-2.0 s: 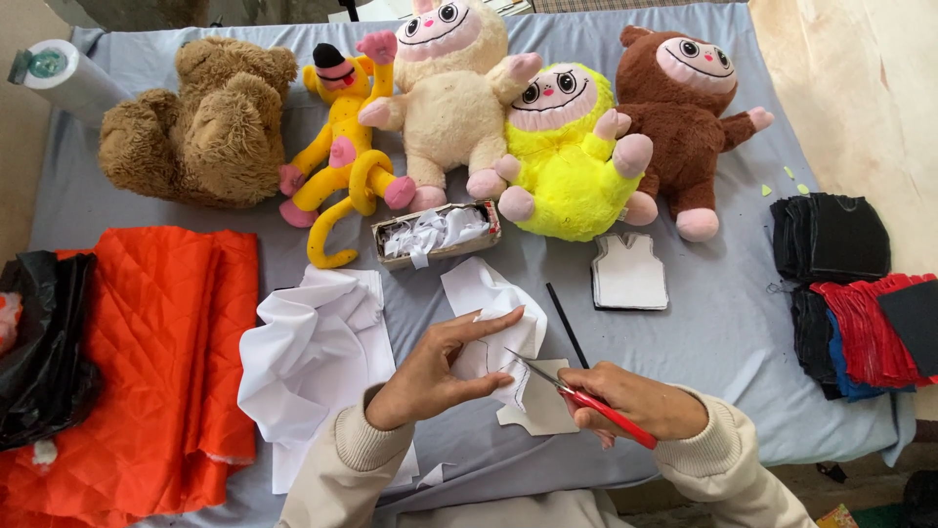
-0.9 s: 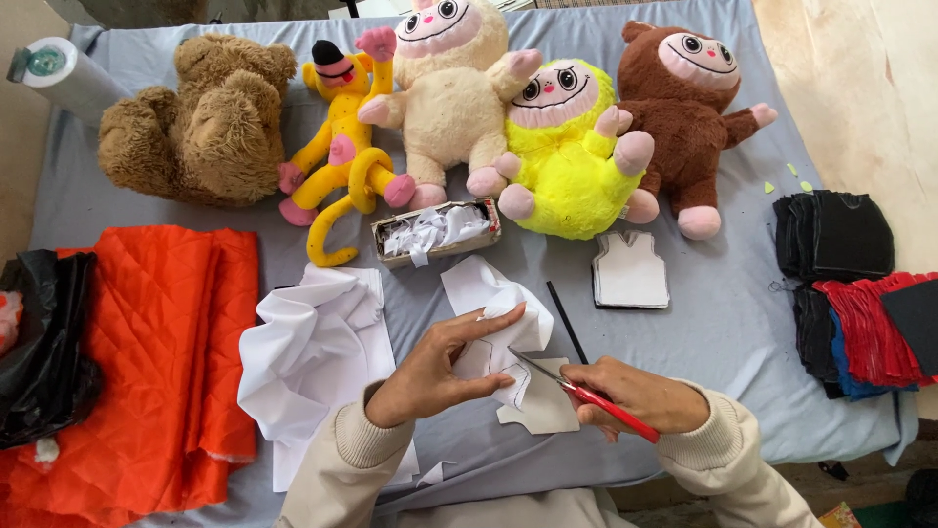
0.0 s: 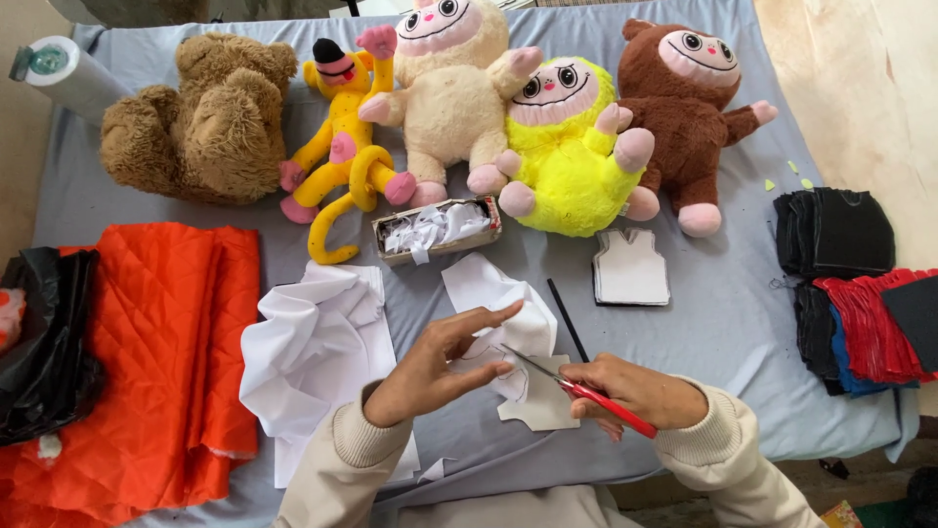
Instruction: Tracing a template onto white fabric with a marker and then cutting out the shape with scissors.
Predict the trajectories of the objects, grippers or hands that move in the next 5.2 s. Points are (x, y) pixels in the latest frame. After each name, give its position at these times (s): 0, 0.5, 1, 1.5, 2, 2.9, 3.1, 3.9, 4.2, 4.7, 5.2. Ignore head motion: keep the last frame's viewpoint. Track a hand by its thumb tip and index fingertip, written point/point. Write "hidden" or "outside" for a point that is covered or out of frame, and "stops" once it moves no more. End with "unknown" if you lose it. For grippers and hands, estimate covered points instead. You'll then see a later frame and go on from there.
red-handled scissors: (575, 389) (572, 386) (570, 386) (567, 388) (561, 392) (552, 388) (559, 366) (542, 332) (541, 331) (530, 325) (547, 329)
left hand: (514, 368)/(521, 307) (502, 352)/(512, 336) (502, 354)/(519, 335) (515, 378)/(534, 332) (516, 390)/(542, 339) (514, 394)/(532, 315) (495, 367)/(509, 287) (455, 313)/(472, 297) (478, 344)/(494, 325) (499, 361)/(476, 305) (486, 344)/(501, 327)
right hand: (571, 414)/(579, 412) (568, 411)/(578, 412) (561, 405)/(578, 412) (562, 414)/(576, 411) (557, 418)/(567, 413) (537, 406)/(566, 411) (549, 385)/(541, 385) (499, 353)/(525, 345) (504, 340)/(523, 325) (499, 341)/(513, 325) (519, 343)/(522, 330)

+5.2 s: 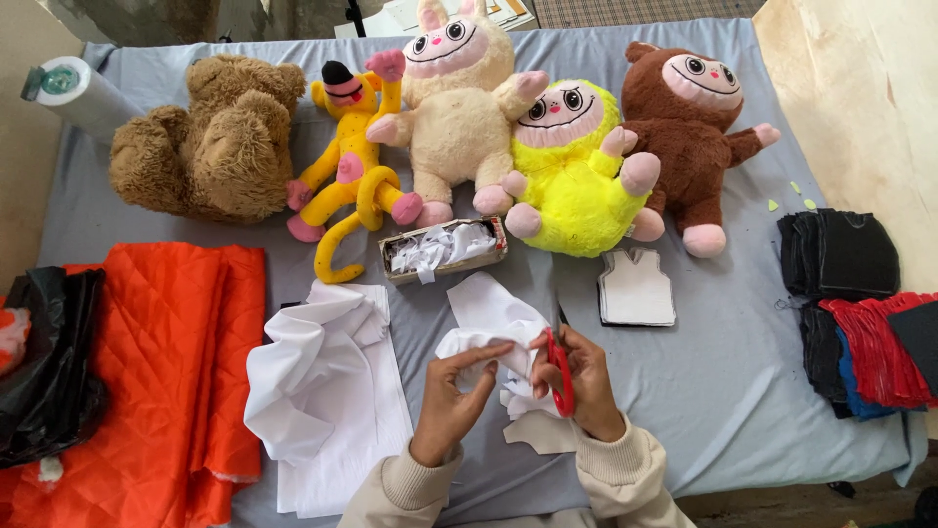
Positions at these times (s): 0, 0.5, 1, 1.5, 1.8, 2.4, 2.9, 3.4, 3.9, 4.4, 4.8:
red-handled scissors: (557, 349) (548, 385) (537, 404) (539, 394) stops
left hand: (496, 364)/(511, 347) (490, 328)/(480, 295) (503, 332)/(468, 289) (515, 343)/(471, 295) (513, 341)/(466, 299) (513, 338)/(463, 299) (515, 336)/(462, 299) (521, 336)/(471, 299) (518, 337)/(466, 301) stops
right hand: (529, 363)/(531, 350) (568, 418)/(516, 406) (538, 428)/(501, 402) (540, 422)/(504, 399) (537, 423)/(504, 400) (535, 417)/(505, 398) (540, 420)/(509, 396) (534, 416)/(505, 385) (539, 418)/(500, 351) (538, 420)/(504, 398) (537, 416)/(512, 405)

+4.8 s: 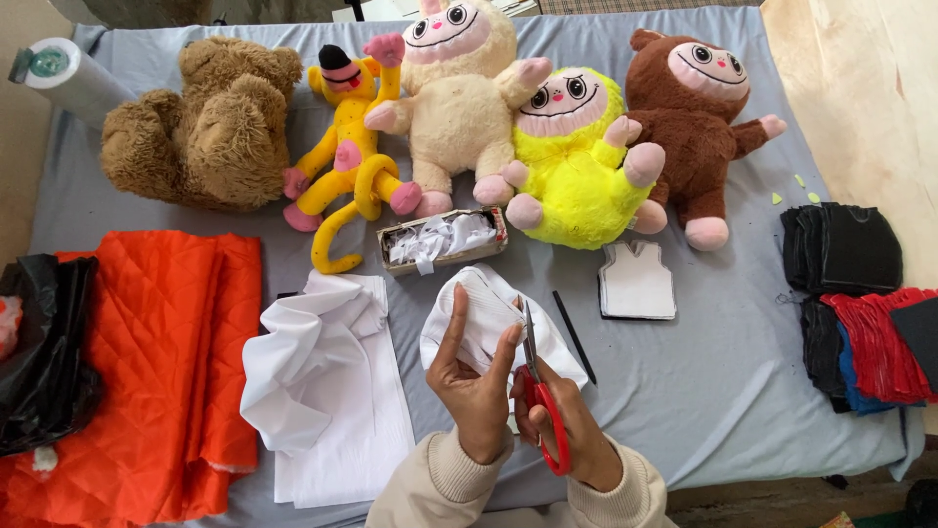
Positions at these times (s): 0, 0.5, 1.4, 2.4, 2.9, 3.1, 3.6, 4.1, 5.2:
left hand: (514, 328)/(458, 292) (515, 329)/(459, 290) (519, 325)/(466, 282) (517, 328)/(473, 277) (518, 330)/(475, 277) (516, 330)/(476, 276) (513, 330)/(475, 276) (515, 330)/(477, 275) (522, 344)/(490, 288)
right hand: (536, 411)/(511, 399) (538, 410)/(515, 400) (542, 409)/(519, 401) (535, 404)/(530, 408) (541, 410)/(533, 409) (541, 411)/(534, 409) (540, 410)/(537, 410) (540, 406)/(543, 411) (543, 405)/(528, 402)

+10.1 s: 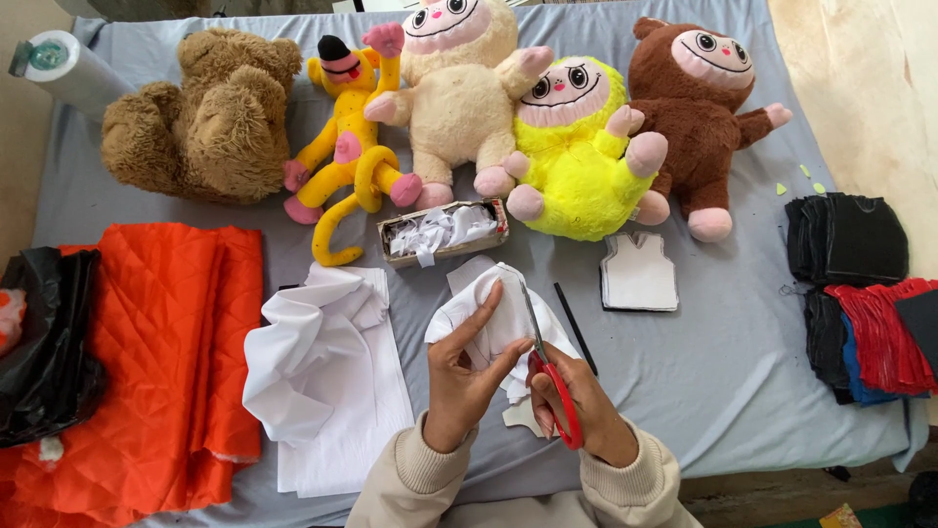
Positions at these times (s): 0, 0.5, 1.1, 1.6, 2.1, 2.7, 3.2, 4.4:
left hand: (529, 345)/(497, 287) (530, 346)/(498, 289) (532, 348)/(502, 291) (532, 348)/(500, 289) (538, 363)/(519, 304) (517, 335)/(507, 304) (521, 343)/(508, 295) (515, 339)/(499, 289)

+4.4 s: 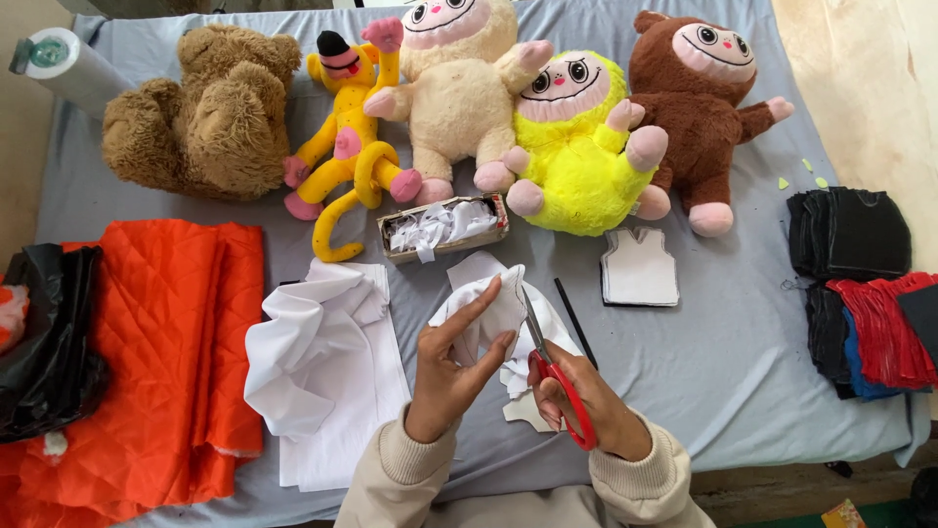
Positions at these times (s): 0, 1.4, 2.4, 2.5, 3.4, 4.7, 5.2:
left hand: (514, 335)/(498, 285) (512, 337)/(500, 283) (500, 337)/(497, 276) (500, 336)/(497, 275) (506, 337)/(494, 276) (524, 349)/(509, 280) (531, 348)/(509, 286)

